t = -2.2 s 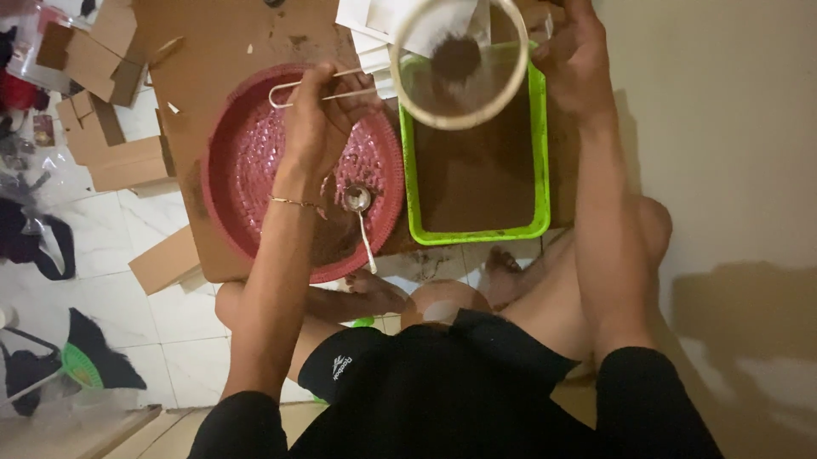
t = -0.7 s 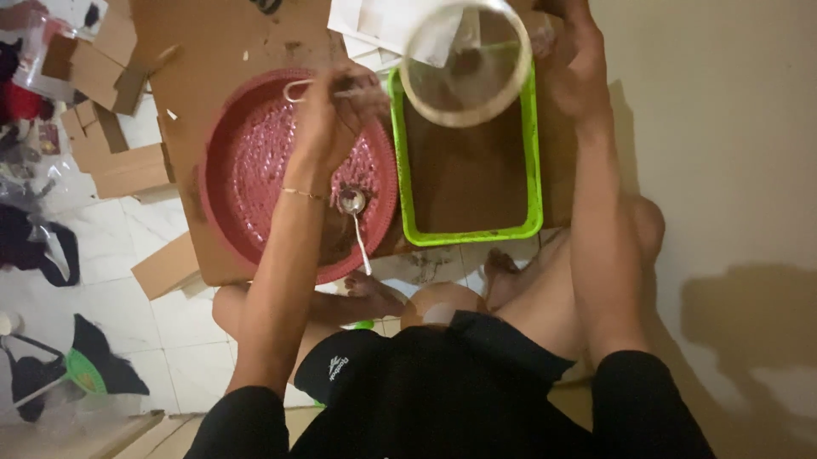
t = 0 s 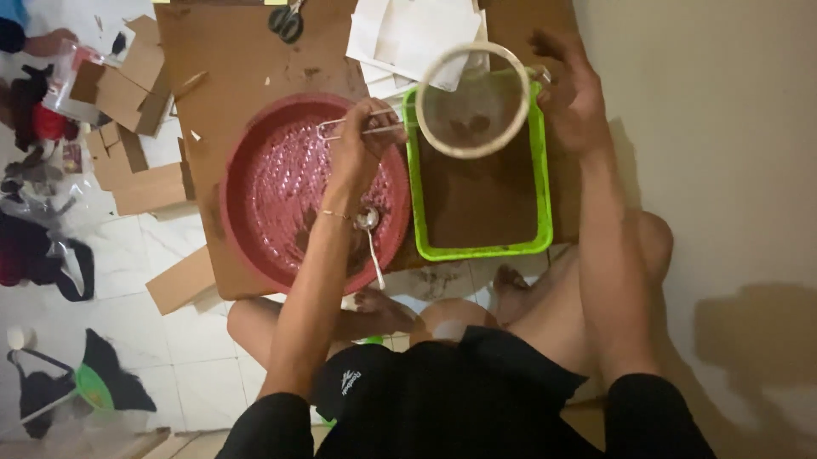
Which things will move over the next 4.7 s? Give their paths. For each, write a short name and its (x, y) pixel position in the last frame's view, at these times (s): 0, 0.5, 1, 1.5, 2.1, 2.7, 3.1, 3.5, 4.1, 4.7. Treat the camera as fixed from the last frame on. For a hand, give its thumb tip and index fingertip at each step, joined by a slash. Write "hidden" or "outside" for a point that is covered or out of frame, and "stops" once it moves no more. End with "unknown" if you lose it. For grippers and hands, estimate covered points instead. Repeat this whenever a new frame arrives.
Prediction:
metal mesh sieve with wire handle: (470, 101) (469, 109) (454, 142) (313, 232) (266, 242) (283, 231) (289, 220) (301, 214) (298, 210) (274, 208)
metal spoon: (371, 242) (371, 242) (371, 242) (371, 242) (352, 206) (364, 232) (333, 202) (323, 206) (317, 212) (337, 209)
left hand: (366, 105)/(383, 112) (363, 105)/(376, 120) (371, 147)/(392, 158) (243, 270)/(264, 269) (212, 292)/(223, 290) (225, 277)/(237, 274) (230, 267)/(246, 266) (242, 261)/(256, 259) (240, 254)/(252, 253) (218, 262)/(228, 259)
right hand: (534, 95)/(537, 37) (528, 104)/(540, 64) (460, 287)/(477, 259) (382, 269)/(393, 288) (374, 218)/(382, 215) (392, 241)/(390, 244) (367, 230)/(362, 225) (354, 224)/(348, 220) (345, 234)/(338, 224) (379, 228)/(361, 213)

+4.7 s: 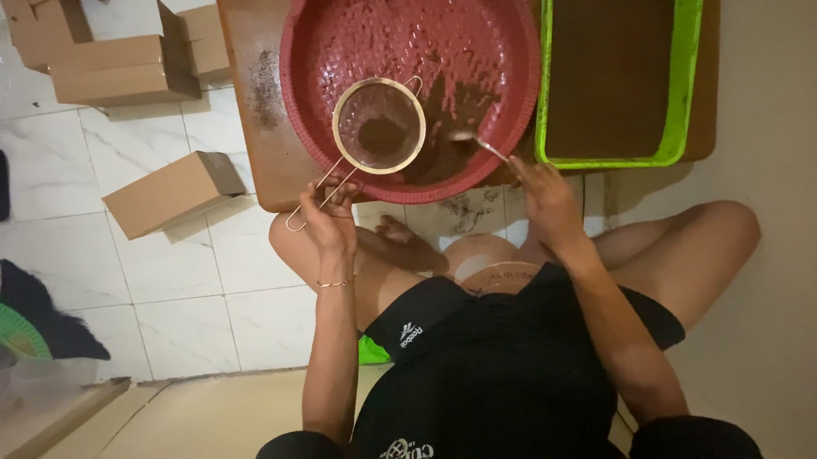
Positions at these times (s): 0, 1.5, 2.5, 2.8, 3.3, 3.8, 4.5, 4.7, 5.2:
metal mesh sieve with wire handle: (378, 126) (355, 123) (325, 113) (335, 114) (340, 120) (345, 113) (363, 116) (370, 117) (394, 109)
metal spoon: (484, 145) (450, 162) (428, 164) (414, 133) (456, 161) (403, 150) (505, 108) (498, 130) (486, 148)
left hand: (308, 186)/(321, 184) (292, 187)/(305, 186) (269, 193)/(286, 187) (278, 194)/(295, 187) (285, 195)/(300, 188) (285, 190)/(301, 182) (302, 187)/(316, 181) (306, 188)/(321, 183) (321, 168)/(333, 164)
right hand: (527, 175)/(511, 154) (481, 193)/(484, 182) (478, 164)/(457, 155) (460, 144)/(443, 134) (510, 160)/(493, 154) (451, 154)/(437, 148) (543, 130)/(530, 127) (521, 150)/(516, 136) (511, 205)/(526, 169)

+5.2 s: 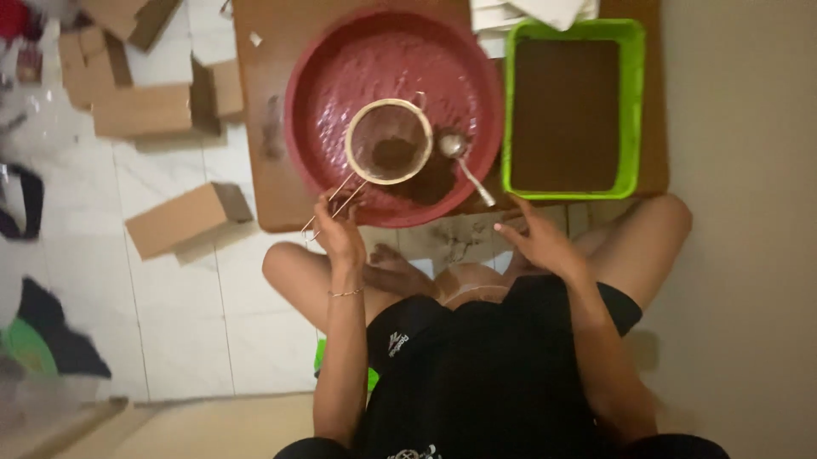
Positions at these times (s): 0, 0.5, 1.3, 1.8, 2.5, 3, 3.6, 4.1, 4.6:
metal mesh sieve with wire handle: (388, 142) (461, 117) (559, 78) (575, 91) (571, 83) (584, 91) (575, 96) (562, 85) (559, 81)
left hand: (322, 193)/(333, 189) (366, 144)/(384, 150) (446, 79)/(468, 86) (463, 71)/(480, 81) (458, 71)/(474, 83) (469, 67)/(482, 85) (466, 70)/(477, 84) (451, 75)/(467, 88) (449, 76)/(462, 90)
right hand: (497, 225)/(510, 194) (582, 141)/(593, 97) (635, 94)/(654, 43) (652, 92)/(664, 40) (645, 93)/(661, 40) (663, 100)/(678, 38) (656, 99)/(676, 40) (653, 98)/(663, 36) (642, 101)/(656, 36)

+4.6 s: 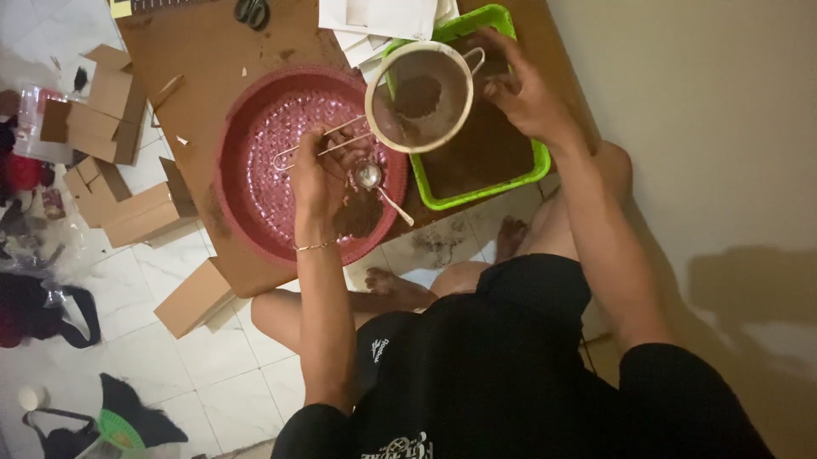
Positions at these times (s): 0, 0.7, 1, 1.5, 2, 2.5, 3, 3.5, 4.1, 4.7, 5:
metal mesh sieve with wire handle: (417, 97) (430, 109) (437, 98) (454, 87) (470, 98) (477, 100) (472, 92) (466, 78) (474, 94) stops
left hand: (319, 128)/(334, 135) (326, 123)/(339, 131) (332, 119)/(348, 125) (355, 110)/(369, 116) (364, 108)/(377, 111) (369, 106)/(385, 114) (366, 106)/(381, 109) (366, 103)/(380, 111) (364, 104)/(379, 114) (362, 104)/(381, 110) (362, 106)/(378, 117)
right hand: (483, 92)/(478, 31) (494, 88)/(487, 30) (507, 89)/(502, 30) (530, 91)/(533, 34) (538, 90)/(538, 34) (538, 84)/(545, 30) (539, 84)/(546, 32) (537, 91)/(546, 31) (538, 87)/(543, 31) (539, 83)/(540, 31) (539, 91)/(539, 35)

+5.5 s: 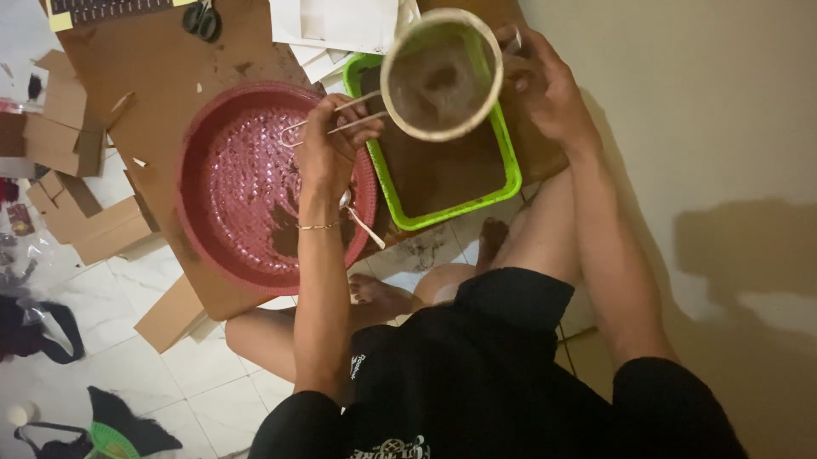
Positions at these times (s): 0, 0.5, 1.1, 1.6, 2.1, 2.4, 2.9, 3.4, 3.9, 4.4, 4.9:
metal mesh sieve with wire handle: (440, 75) (434, 56) (439, 66) (440, 68) (426, 69) (422, 58) (406, 79) (258, 219) (256, 251) stops
metal spoon: (356, 218) (356, 218) (356, 218) (356, 218) (356, 218) (356, 218) (356, 218) (356, 218) (334, 230) (336, 228) (334, 248)
left hand: (337, 101)/(355, 112) (324, 82)/(342, 88) (321, 78)/(341, 88) (324, 80)/(342, 87) (314, 85)/(331, 91) (312, 85)/(331, 92) (300, 106)/(316, 111) (214, 286)/(234, 278) (237, 315)/(258, 302) (246, 318)/(264, 305) (249, 319)/(263, 306)
right hand: (513, 90)/(507, 27) (508, 66)/(503, 11) (500, 50)/outside (491, 48)/outside (491, 48)/outside (489, 44)/outside (480, 75)/(478, 21) (384, 248)/(405, 213) (367, 238)/(390, 224) (385, 229)/(391, 221) (385, 240)/(385, 234)

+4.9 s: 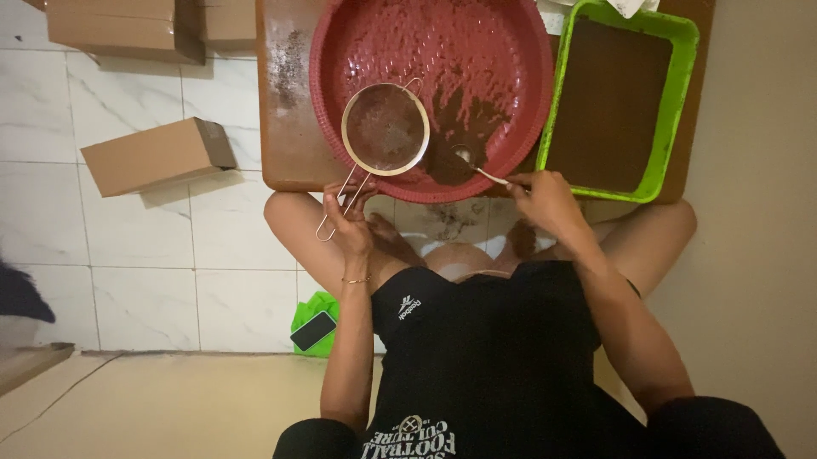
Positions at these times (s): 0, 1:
metal mesh sieve with wire handle: (384, 130) (408, 129)
metal spoon: (484, 173) (487, 111)
left hand: (328, 195)/(350, 189) (347, 185)/(368, 181)
right hand: (513, 192)/(507, 186) (507, 139)/(501, 125)

